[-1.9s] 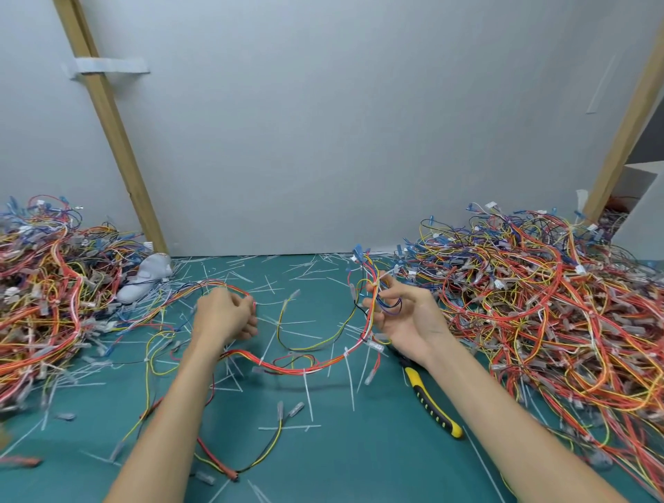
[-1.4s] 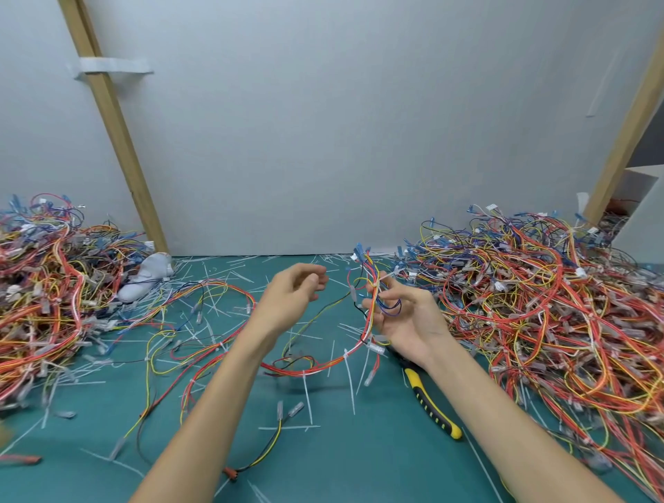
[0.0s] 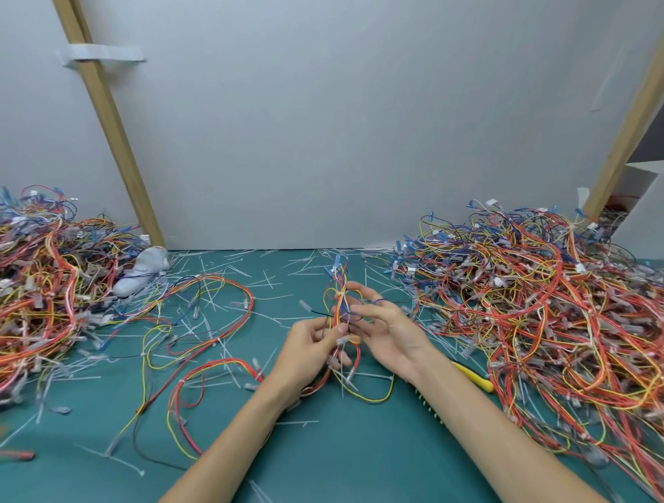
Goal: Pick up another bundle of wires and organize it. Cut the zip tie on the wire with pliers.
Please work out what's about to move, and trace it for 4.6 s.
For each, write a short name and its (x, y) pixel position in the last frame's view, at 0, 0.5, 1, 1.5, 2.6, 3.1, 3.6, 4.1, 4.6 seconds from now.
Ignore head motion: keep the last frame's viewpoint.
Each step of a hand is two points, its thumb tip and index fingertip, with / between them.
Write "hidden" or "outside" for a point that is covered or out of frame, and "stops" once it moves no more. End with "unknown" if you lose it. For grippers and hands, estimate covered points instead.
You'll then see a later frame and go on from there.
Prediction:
red and yellow wire bundle: (249, 368) (243, 379) (237, 385) (235, 388) (233, 400) (237, 402) (224, 401) (247, 372) (254, 361)
yellow and black pliers: (456, 371) (456, 371) (411, 368) (414, 349) (409, 355) (403, 357) (402, 369) (398, 373) (393, 368)
left hand: (346, 327)/(353, 332) (332, 336)/(338, 347) (327, 342)/(333, 352) (325, 337)/(324, 357) (336, 350)/(317, 378) (345, 360)/(322, 383) (341, 368)/(326, 348) (339, 363)/(347, 371) (348, 361)/(333, 375)
right hand: (347, 312)/(342, 286) (382, 339)/(370, 333) (398, 374)/(431, 359) (401, 355)/(424, 355) (418, 384)/(418, 349) (414, 390)/(412, 346) (414, 388)/(417, 374) (413, 399)/(414, 385) (401, 387)/(404, 377)

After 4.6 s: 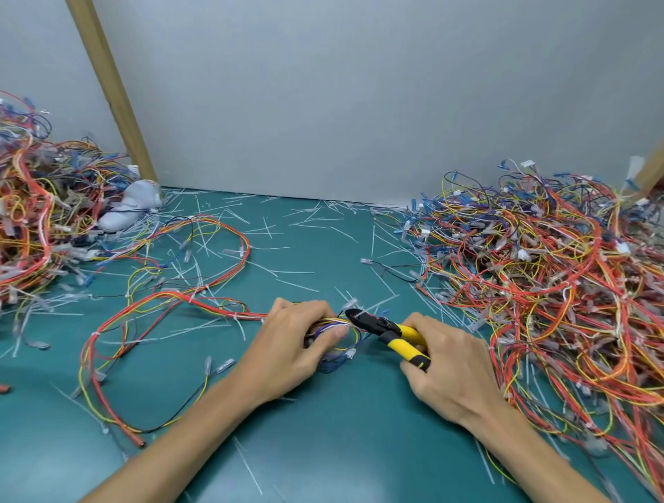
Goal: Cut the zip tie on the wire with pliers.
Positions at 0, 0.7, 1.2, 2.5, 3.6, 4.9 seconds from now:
right hand: (402, 358)/(406, 347) (413, 365)/(414, 346) (414, 362)/(405, 329) (409, 359)/(408, 337) (416, 360)/(419, 346) (416, 363)/(409, 337)

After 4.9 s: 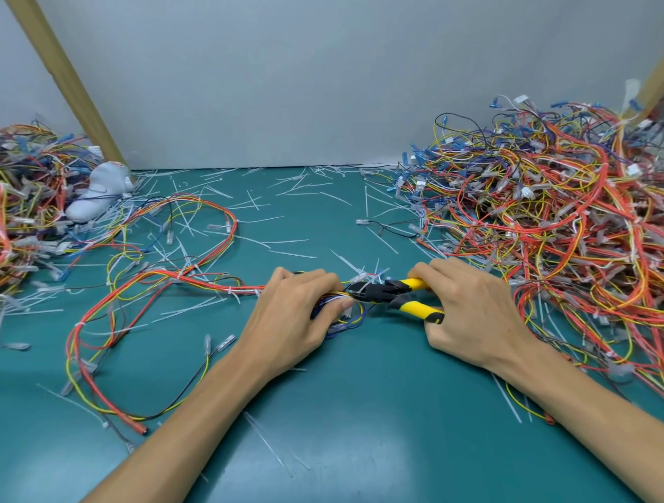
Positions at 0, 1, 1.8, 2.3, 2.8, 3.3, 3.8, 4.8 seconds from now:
right hand: (429, 314)/(418, 289) (429, 316)/(424, 298) (435, 312)/(420, 288) (434, 317)/(430, 297) (431, 316)/(424, 296) (433, 319)/(431, 303) (433, 319)/(429, 301) (425, 315)/(425, 293)

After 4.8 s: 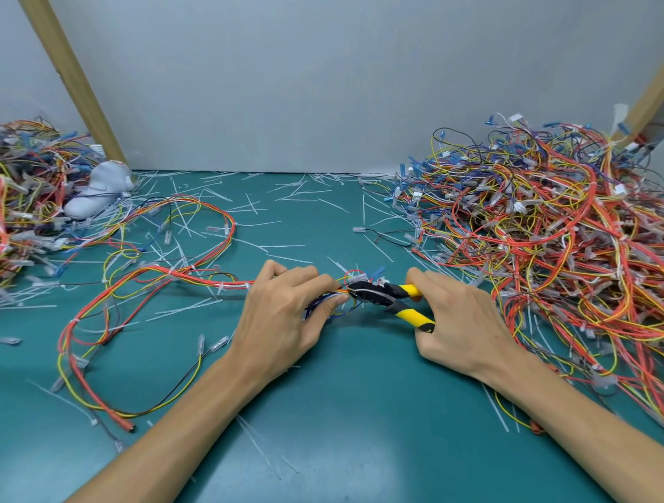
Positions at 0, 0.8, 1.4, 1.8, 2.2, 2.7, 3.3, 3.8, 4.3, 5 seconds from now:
red and yellow wire bundle: (230, 284) (228, 287) (228, 287) (228, 287) (229, 287) (219, 291) (190, 287) (193, 291) (200, 309) (252, 338)
yellow and black pliers: (398, 301) (401, 305) (401, 304) (401, 304) (401, 303) (414, 291) (436, 278) (467, 264) (461, 263) (427, 286)
left hand: (340, 290)/(332, 297) (341, 290)/(331, 300) (342, 290)/(332, 300) (342, 290)/(331, 302) (343, 290)/(332, 300) (330, 265)/(329, 233) (267, 285)/(295, 280) (284, 292)/(294, 290) (288, 273)/(302, 272) (365, 291)/(364, 252)
right hand: (418, 323)/(418, 301) (422, 329)/(432, 311) (424, 329)/(432, 310) (424, 331)/(434, 312) (422, 329)/(434, 312) (433, 321)/(440, 307) (439, 305)/(441, 295) (444, 302)/(443, 284) (450, 308)/(432, 297) (375, 309)/(393, 297)

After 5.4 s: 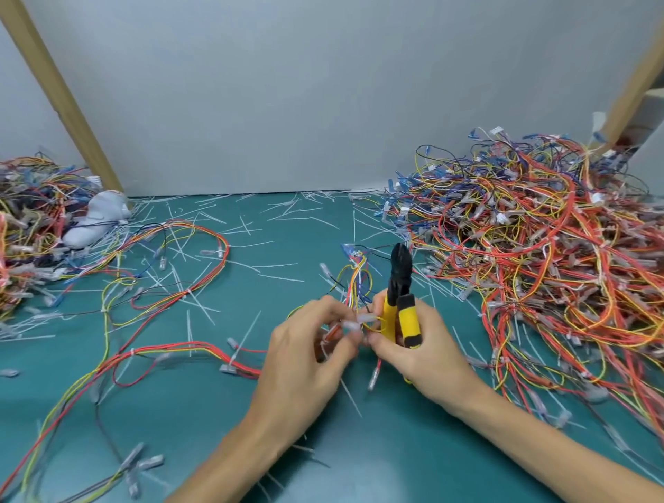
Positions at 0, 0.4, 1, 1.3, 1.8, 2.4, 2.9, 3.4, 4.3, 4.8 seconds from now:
red and yellow wire bundle: (244, 368) (231, 372) (225, 367) (206, 366) (214, 355) (206, 354) (211, 359) (206, 359) (206, 358) (213, 369)
yellow and black pliers: (399, 306) (406, 294) (411, 291) (420, 288) (381, 335) (386, 315) (379, 338) stops
left hand: (359, 330)/(356, 331) (355, 328)/(362, 330) (357, 337)/(351, 327) (333, 323)/(329, 328) (335, 318)/(331, 328) (324, 323)/(322, 312) (322, 321)/(317, 314) (319, 311)/(312, 331) (319, 315)/(317, 344) (314, 311)/(315, 336)
right hand: (367, 335)/(372, 320) (374, 335)/(363, 320) (375, 318)/(378, 306) (383, 311)/(385, 297) (375, 349)/(344, 320) (371, 332)/(372, 313) (369, 354)/(381, 326) (368, 350)/(378, 325) (367, 346)/(379, 327) (362, 346)/(373, 327)

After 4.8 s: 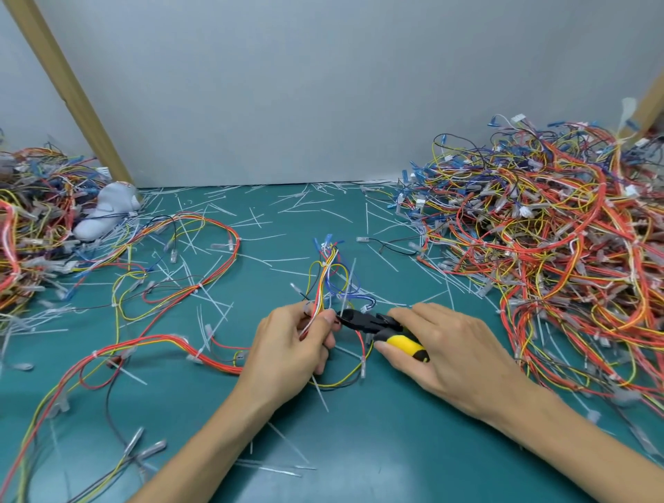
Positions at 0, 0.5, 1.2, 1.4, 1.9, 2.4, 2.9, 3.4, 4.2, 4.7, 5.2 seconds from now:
red and yellow wire bundle: (228, 368) (240, 368) (232, 366) (214, 361) (252, 363) (192, 334) (235, 341) (232, 338) stops
yellow and black pliers: (392, 335) (402, 327) (406, 318) (420, 307) (427, 301) (425, 300) (424, 306) (435, 309) (420, 311) (428, 305) (421, 284)
left hand: (329, 308)/(331, 334) (340, 313)/(335, 338) (337, 304)/(337, 337) (325, 295)/(342, 308) (290, 323)/(294, 320) (303, 334)/(298, 333) (342, 325)/(341, 330) (338, 321)/(329, 335) (336, 319)/(334, 332) (338, 324)/(340, 330) (339, 324)/(335, 333)
right hand: (381, 346)/(391, 325) (386, 325)/(416, 353) (397, 328)/(403, 309) (406, 313)/(417, 310) (414, 306)/(424, 310) (410, 309)/(425, 301) (410, 318)/(427, 313) (417, 318)/(433, 315) (421, 330)/(418, 308) (425, 322)/(436, 309) (415, 319)/(420, 275)

